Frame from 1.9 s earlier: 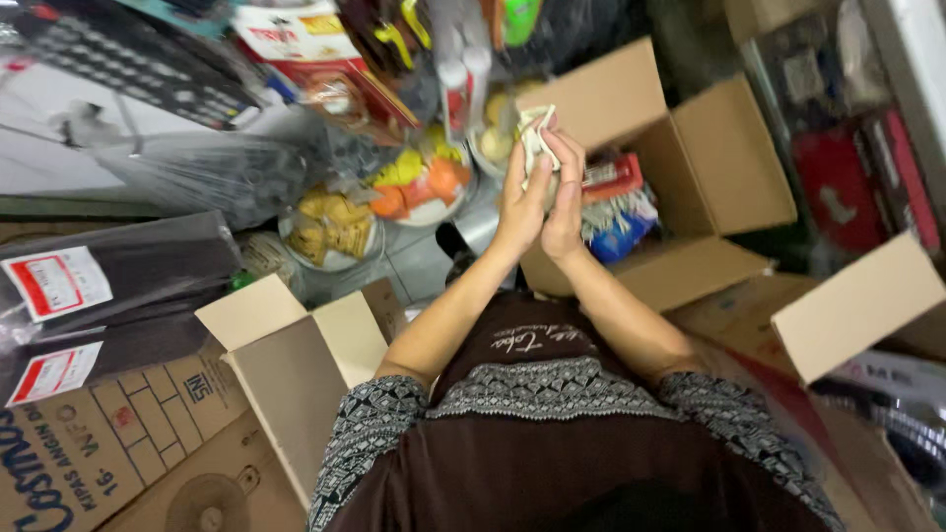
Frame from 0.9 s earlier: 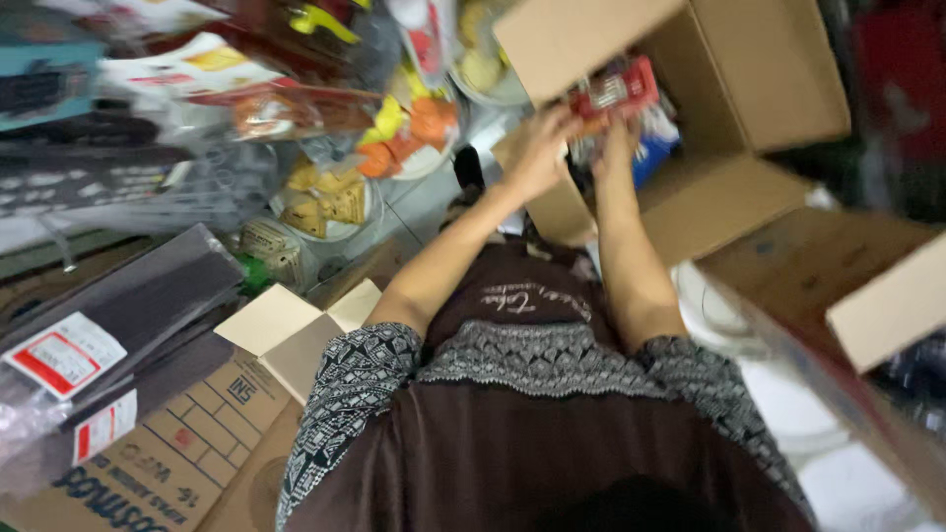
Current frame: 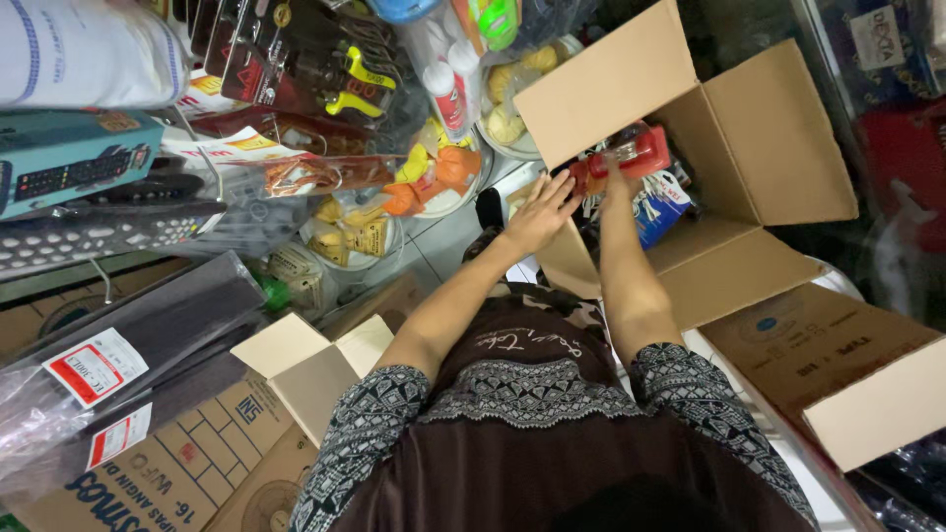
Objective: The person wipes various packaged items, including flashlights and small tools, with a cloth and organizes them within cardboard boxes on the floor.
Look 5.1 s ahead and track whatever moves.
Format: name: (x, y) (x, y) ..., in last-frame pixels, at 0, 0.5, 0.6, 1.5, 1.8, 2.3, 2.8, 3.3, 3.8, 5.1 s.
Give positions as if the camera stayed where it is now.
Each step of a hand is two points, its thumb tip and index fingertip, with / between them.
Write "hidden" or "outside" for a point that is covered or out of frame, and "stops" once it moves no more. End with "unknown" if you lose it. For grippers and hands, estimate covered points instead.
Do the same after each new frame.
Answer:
pale cream wiping cloth: hidden (542, 230) (531, 231) (495, 383) (483, 380) outside (489, 471) (472, 421) outside outside
red LED flashlight in orange blister pack: (624, 158) (634, 173) (636, 178) (465, 267) (393, 306) (466, 302) (452, 344) (481, 333) (478, 352) (484, 278)
left hand: (555, 223)/(578, 196) (549, 241)/(561, 210) (545, 241)/(549, 211) (460, 447)/(383, 377) (359, 489)/(304, 404) (396, 427)/(440, 382) (371, 477)/(430, 427) (410, 455)/(468, 409) (381, 503)/(481, 481) (392, 496)/(422, 429)
right hand: (607, 143)/(625, 145) (641, 157)/(660, 171) (647, 167)/(656, 174) (484, 396)/(486, 363) (495, 393)/(493, 361) outside (508, 473)/(490, 463) (474, 415)/(474, 404) outside outside

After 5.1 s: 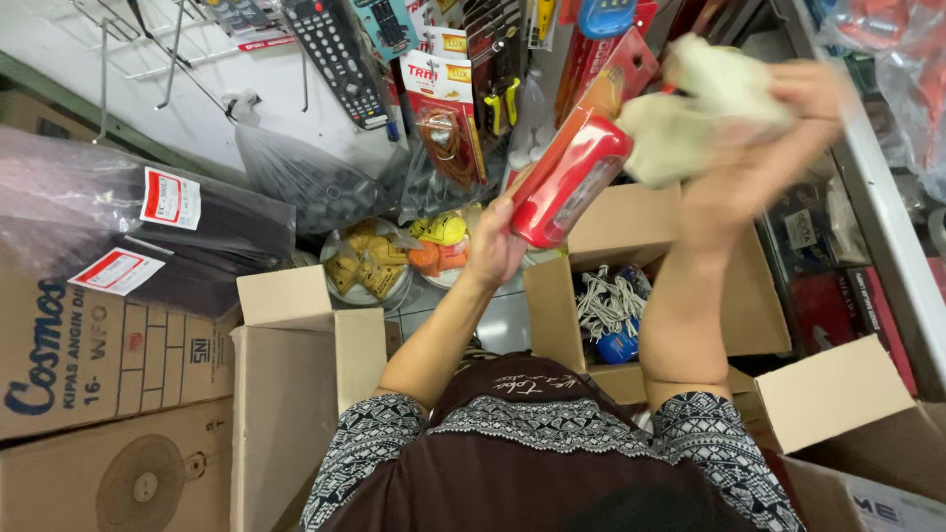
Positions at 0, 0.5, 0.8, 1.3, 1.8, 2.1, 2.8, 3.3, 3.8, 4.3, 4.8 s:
pale cream wiping cloth: (702, 111) (596, 154) (633, 114) (601, 115) (572, 178) (653, 169) (591, 181) (518, 208) (628, 176) (591, 175) (703, 117)
red LED flashlight in orange blister pack: (581, 151) (585, 115) (570, 168) (555, 165) (526, 156) (507, 136) (506, 143) (509, 135) (516, 161) (537, 182) (560, 198)
left hand: (506, 201)/(545, 166) (513, 200)/(539, 182) (510, 221)/(545, 176) (518, 229)/(531, 179) (468, 229)/(493, 177) (445, 203)/(481, 168) (450, 198)/(487, 172) (457, 191)/(499, 162) (435, 197)/(479, 160) (443, 203)/(491, 169) (454, 208)/(509, 186)
right hand: (722, 119)/(755, 97) (524, 217)/(536, 209) (622, 156)/(620, 141) (635, 129)/(618, 103) (596, 170)/(575, 135) (705, 177)/(710, 136) (608, 207)/(610, 164) (525, 234)/(513, 224) (638, 198)/(645, 171) (580, 179)/(598, 168) (659, 169)/(716, 122)

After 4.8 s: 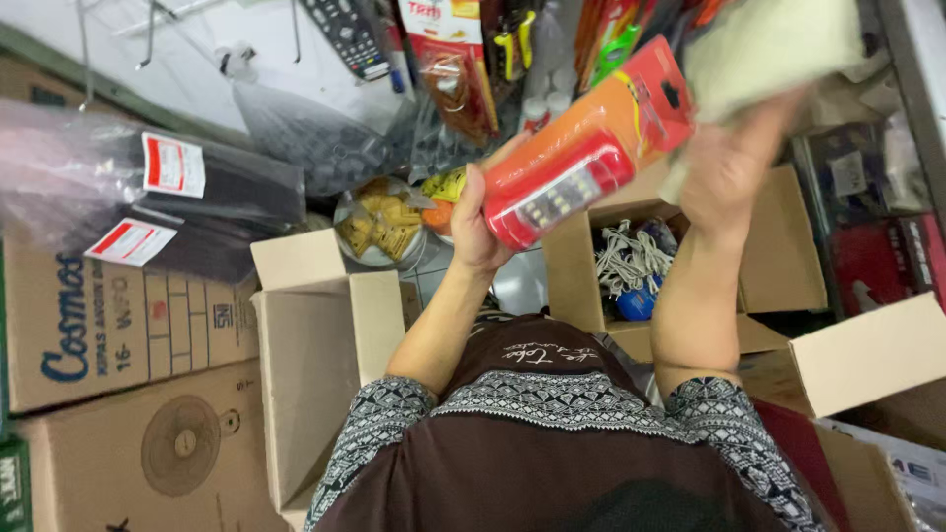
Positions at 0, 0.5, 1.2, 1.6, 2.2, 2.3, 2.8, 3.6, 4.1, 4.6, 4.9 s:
pale cream wiping cloth: (761, 52) (820, 73) (594, 244) (658, 218) (716, 105) (704, 107) (704, 59) (691, 26) (686, 23) (686, 5) outside
red LED flashlight in orange blister pack: (584, 151) (590, 164) (610, 117) (667, 106) outside outside outside outside outside outside outside
left hand: (468, 162)/(527, 137) (484, 173)/(535, 147) (515, 180)/(543, 138) (583, 185)/(586, 136) (663, 128)/outside (669, 110)/outside (716, 8)/outside outside outside outside outside
right hand: (702, 116)/(777, 57) (790, 108)/(845, 65) (600, 217)/(632, 129) (647, 200)/(677, 101) (670, 117)/outside (672, 106)/outside outside outside outside outside outside

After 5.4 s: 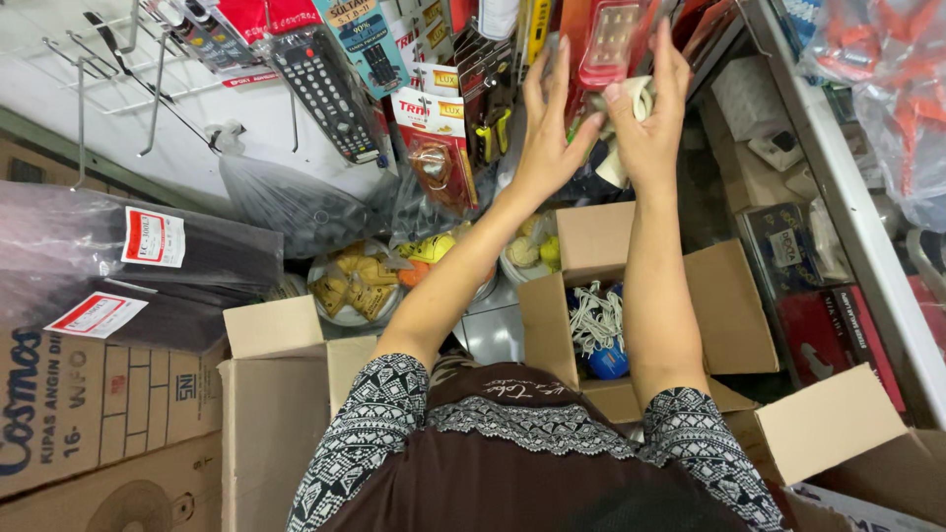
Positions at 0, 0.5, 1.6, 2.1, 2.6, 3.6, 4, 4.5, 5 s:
pale cream wiping cloth: (624, 126) (580, 215) (543, 312) (564, 377) (565, 370) (618, 347) (580, 342) (614, 311) (555, 329)
small bundled white cable: hidden hidden hidden hidden hidden (601, 331) (580, 305) (552, 295) (552, 314)
left hand: (599, 117)/(556, 44) (575, 236)/(563, 190) (540, 318)/(545, 299) (555, 367)/(564, 371) (550, 361)/(551, 358) (547, 334)/(551, 325) (567, 314)/(571, 306) (547, 307)/(548, 284) (543, 323)/(554, 318)
right hand: (611, 86)/(664, 25) (604, 233)/(594, 197) (546, 332)/(552, 309) (574, 359)/(577, 358) (574, 352)/(578, 351) (599, 354)/(602, 348) (584, 338)/(580, 323) (635, 317)/(639, 294) (588, 296)/(572, 296)

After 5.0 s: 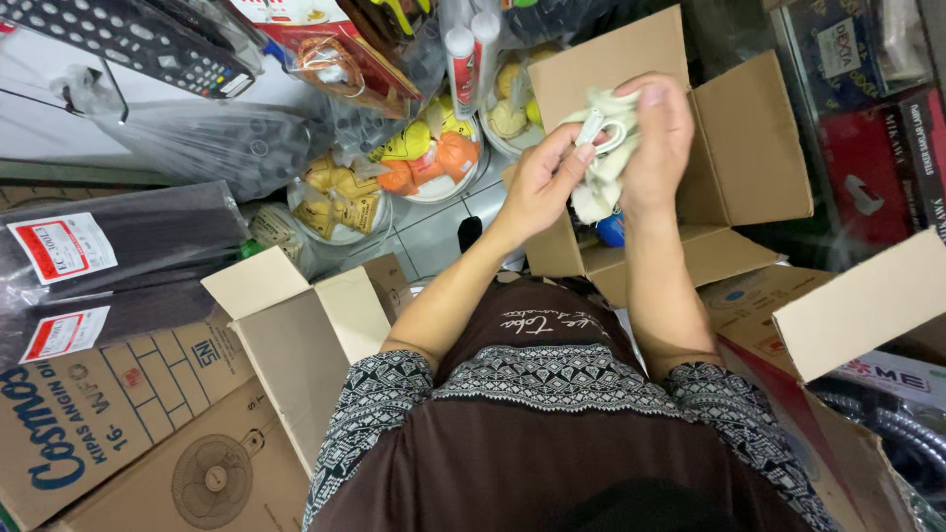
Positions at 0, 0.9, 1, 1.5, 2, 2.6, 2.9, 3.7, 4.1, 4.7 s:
pale cream wiping cloth: (606, 155) (630, 154) (627, 149) (617, 157) (623, 147) (610, 166) (633, 159) (587, 168) (626, 149) (597, 169)
small bundled white cable: (599, 133) (589, 152) (585, 151) (586, 160) (587, 152) (583, 152) (595, 162) (558, 142) (540, 139) (564, 122)
left hand: (588, 150)/(601, 140) (579, 167)/(580, 149) (578, 167)/(577, 147) (577, 174)/(578, 154) (575, 171)/(574, 149) (579, 175)/(580, 152) (586, 180)/(586, 159) (554, 154)/(559, 142) (528, 142)/(542, 136) (550, 141)/(555, 118)
right hand: (655, 89)/(628, 97) (669, 105)/(663, 85) (639, 145)/(639, 115) (635, 137)/(632, 112) (654, 125)/(636, 98) (603, 157)/(599, 130) (686, 110)/(657, 102) (609, 132)/(596, 117) (701, 86)/(673, 79) (568, 155)/(574, 137)

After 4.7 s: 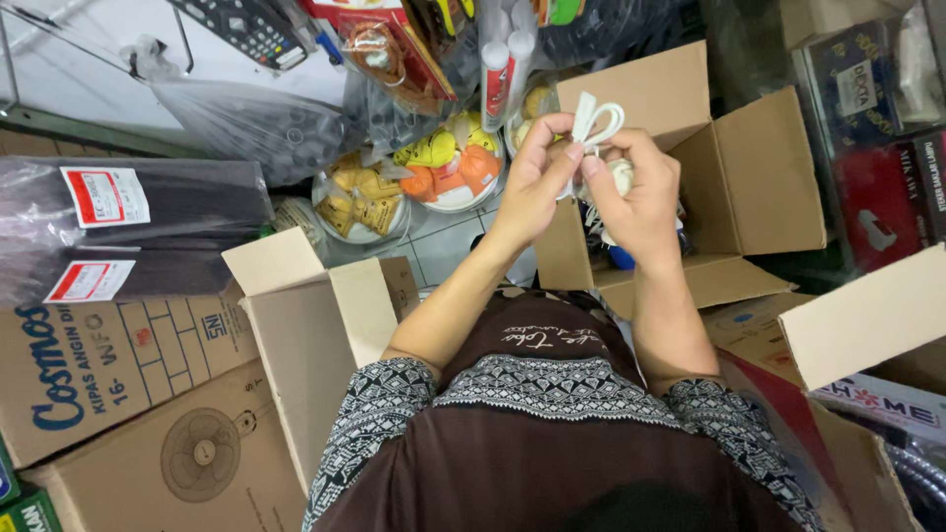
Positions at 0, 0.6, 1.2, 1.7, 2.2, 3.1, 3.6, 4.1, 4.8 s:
pale cream wiping cloth: (618, 177) (598, 225) (638, 174) (602, 190) (657, 60) hidden hidden hidden (599, 80)
small bundled white cable: (591, 130) (620, 147) (632, 127) (593, 115) outside hidden hidden hidden hidden
left hand: (576, 148)/(582, 127) (600, 162)/(609, 140) (613, 145)/(618, 120) (582, 135)/(590, 112) outside unknown
right hand: (592, 161)/(599, 145) (616, 157)/(607, 139) (619, 146)/(620, 137) (586, 182)/(593, 151) (625, 27)/outside unknown

